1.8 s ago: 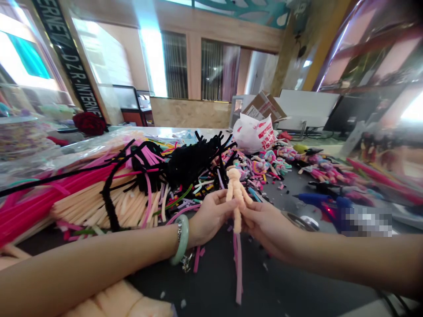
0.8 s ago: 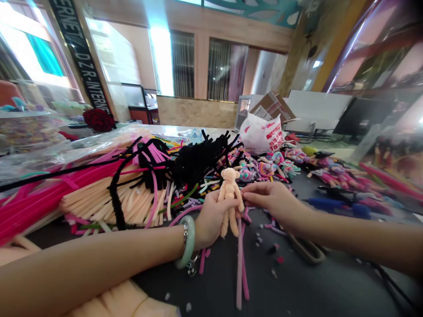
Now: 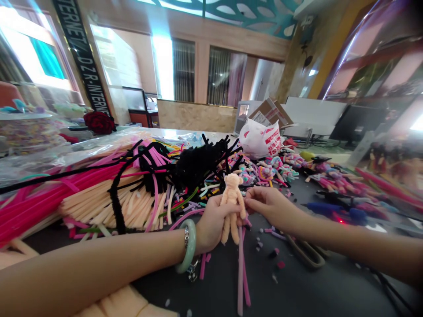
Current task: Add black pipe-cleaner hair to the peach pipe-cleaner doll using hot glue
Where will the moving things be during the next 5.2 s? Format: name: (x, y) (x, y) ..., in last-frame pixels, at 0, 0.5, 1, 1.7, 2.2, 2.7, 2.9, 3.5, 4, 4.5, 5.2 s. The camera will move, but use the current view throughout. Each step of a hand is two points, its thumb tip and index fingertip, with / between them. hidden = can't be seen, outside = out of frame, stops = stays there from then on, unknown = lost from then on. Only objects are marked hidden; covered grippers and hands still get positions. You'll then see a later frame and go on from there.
peach pipe-cleaner doll: (232, 203) (234, 205) (233, 205) (246, 219) (246, 225) (247, 227) (246, 227) (248, 229) (247, 225) (239, 208) (238, 199)
black pipe-cleaner strands: hidden hidden hidden hidden (226, 168) (231, 171) (235, 164) (272, 115) (249, 133) (259, 153) (286, 183)
left hand: (243, 208)/(243, 208) (243, 210)/(244, 210) (243, 211)/(244, 211) (250, 207)/(256, 221) (255, 216)/(257, 225) (259, 219)/(257, 228) (258, 222)/(257, 228) (260, 226)/(258, 227) (260, 229)/(255, 225) (249, 194)/(252, 200) (239, 176)/(253, 183)
right hand: (244, 201)/(249, 208) (247, 205)/(247, 206) (249, 205)/(247, 207) (289, 225)/(307, 240) (235, 155)/(246, 159) (226, 153)/(228, 150) (231, 143)/(234, 140) (264, 89)/(265, 91) (249, 134)/(246, 141) (276, 159)/(264, 156) (317, 213)/(296, 191)

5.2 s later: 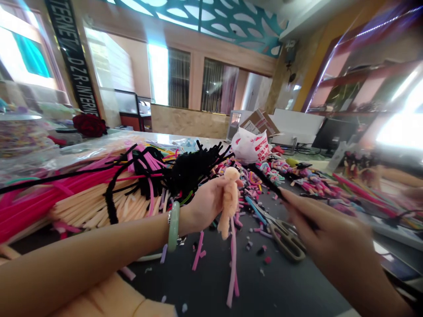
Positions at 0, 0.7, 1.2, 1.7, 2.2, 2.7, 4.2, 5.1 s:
peach pipe-cleaner doll: (229, 199) (229, 211) (229, 212) (228, 208) (227, 210) (226, 210) (236, 219) (208, 172)
black pipe-cleaner strands: (270, 185) (255, 206) (252, 205) (243, 194) (228, 203) (228, 204) (275, 223) (237, 172)
left hand: (230, 179)/(243, 185) (233, 176)/(237, 218) (236, 178)/(239, 207) (218, 169)/(239, 202) (220, 175)/(234, 198) (221, 173)/(233, 199) (255, 228)/(265, 211) (223, 174)/(235, 165)
right hand: (293, 209)/(278, 191) (285, 235)/(264, 208) (274, 227)/(261, 210) (266, 219)/(251, 197) (247, 236)/(230, 210) (247, 240)/(227, 208) (274, 209)/(284, 195) (264, 216)/(271, 212)

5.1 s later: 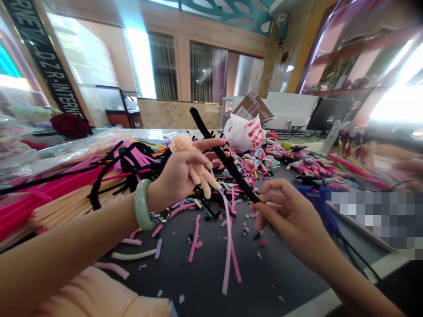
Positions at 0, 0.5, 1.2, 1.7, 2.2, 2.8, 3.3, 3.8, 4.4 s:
peach pipe-cleaner doll: (192, 161) (184, 153) (182, 146) (179, 140) (176, 131) (174, 135) (182, 148) (188, 151) (186, 150)
black pipe-cleaner strands: (225, 158) (215, 160) (205, 165) (202, 160) (195, 150) (190, 154) (191, 170) (191, 170) (195, 165)
scissors: hidden hidden (272, 212) (276, 193) (256, 178) (236, 171) (231, 177) (225, 179) (224, 177)
left hand: (209, 162)/(221, 150) (200, 147)/(207, 135) (207, 144)/(210, 133) (203, 138)/(208, 125) (194, 143)/(212, 119) (196, 145)/(213, 121) (198, 156)/(212, 136) (199, 161)/(213, 140) (201, 158)/(212, 133)
right hand: (257, 202)/(263, 197) (254, 205)/(257, 198) (286, 222)/(283, 222) (280, 202)/(288, 205) (260, 219)/(255, 180) (235, 188)/(249, 182) (228, 187)/(246, 187) (223, 192)/(246, 188) (219, 190)/(241, 188)

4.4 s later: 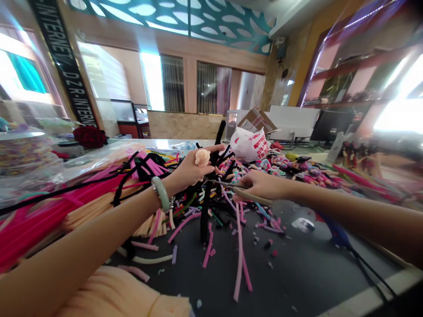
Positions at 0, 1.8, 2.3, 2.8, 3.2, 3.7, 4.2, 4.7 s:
peach pipe-cleaner doll: (202, 162) (183, 153) (183, 150) (184, 154) (201, 160) (213, 171) (217, 174) (218, 176)
black pipe-cleaner strands: (210, 176) (188, 133) (191, 128) (194, 131) (213, 152) (232, 169) (232, 173) (231, 175)
scissors: (237, 188) (224, 180) (214, 185) (217, 174) (254, 149) (255, 156) (252, 159) (249, 160)
left hand: (215, 170)/(224, 147) (199, 144)/(199, 135) (198, 142)/(201, 133) (199, 151)/(201, 141) (217, 159)/(220, 157) (232, 174)/(225, 167) (234, 179)/(230, 173) (234, 180)/(225, 185)
right hand: (232, 199)/(252, 198) (213, 191)/(214, 190) (210, 194)/(211, 193) (209, 178)/(211, 178) (232, 167)/(242, 160) (235, 167)/(246, 161) (233, 168)/(243, 163) (232, 169)/(241, 165)

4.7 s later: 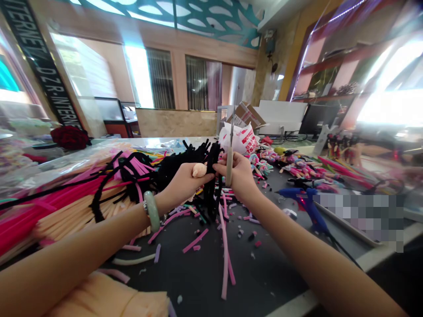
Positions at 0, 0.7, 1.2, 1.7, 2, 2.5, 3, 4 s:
peach pipe-cleaner doll: (199, 172) (184, 160) (193, 164) (199, 172) (201, 174) (202, 177) (199, 173) (199, 174)
black pipe-cleaner strands: (212, 171) (200, 159) (208, 167) (215, 175) (216, 177) (214, 184) (212, 180) (211, 176)
scissors: (229, 155) (236, 174) (234, 207) (235, 211) (238, 209) (235, 215) (226, 212) (226, 213)
left hand: (215, 175)/(206, 181) (206, 158)/(191, 166) (213, 167)/(199, 173) (221, 178)/(202, 182) (222, 179)/(210, 185) (220, 183)/(207, 186) (218, 179)/(212, 182) (215, 179)/(200, 183)
right hand: (213, 165)/(222, 160) (236, 192)/(250, 183) (246, 224)/(250, 210) (243, 223)/(253, 214) (245, 217)/(258, 212) (242, 223)/(257, 220) (234, 231)/(249, 214) (231, 226)/(247, 217)

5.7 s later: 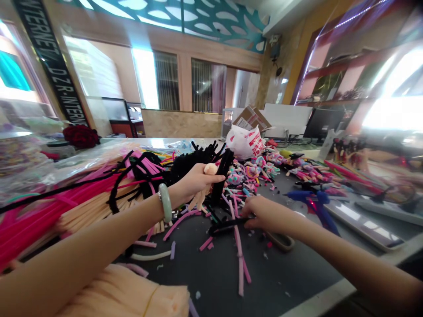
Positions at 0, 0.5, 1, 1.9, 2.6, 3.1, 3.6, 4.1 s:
peach pipe-cleaner doll: (210, 173) (216, 175) (217, 176) (218, 179) (210, 171) (208, 168) (211, 169) (211, 172)
black pipe-cleaner strands: (221, 175) (228, 178) (228, 180) (228, 184) (222, 176) (220, 171) (222, 172) (223, 174)
scissors: (272, 232) (272, 232) (272, 232) (272, 232) (272, 232) (266, 220) (267, 219) (279, 213)
left hand: (229, 178)/(217, 180) (233, 184)/(226, 185) (235, 186)/(229, 186) (236, 187)/(225, 188) (228, 177)/(210, 179) (224, 172)/(207, 175) (228, 174)/(208, 176) (229, 177)/(209, 178)
right hand: (247, 225)/(244, 222) (244, 182)/(242, 182) (236, 167)/(242, 168) (226, 172)/(240, 177) (248, 197)/(258, 198) (275, 240)/(283, 233) (268, 224)/(274, 221) (277, 215)/(281, 212)

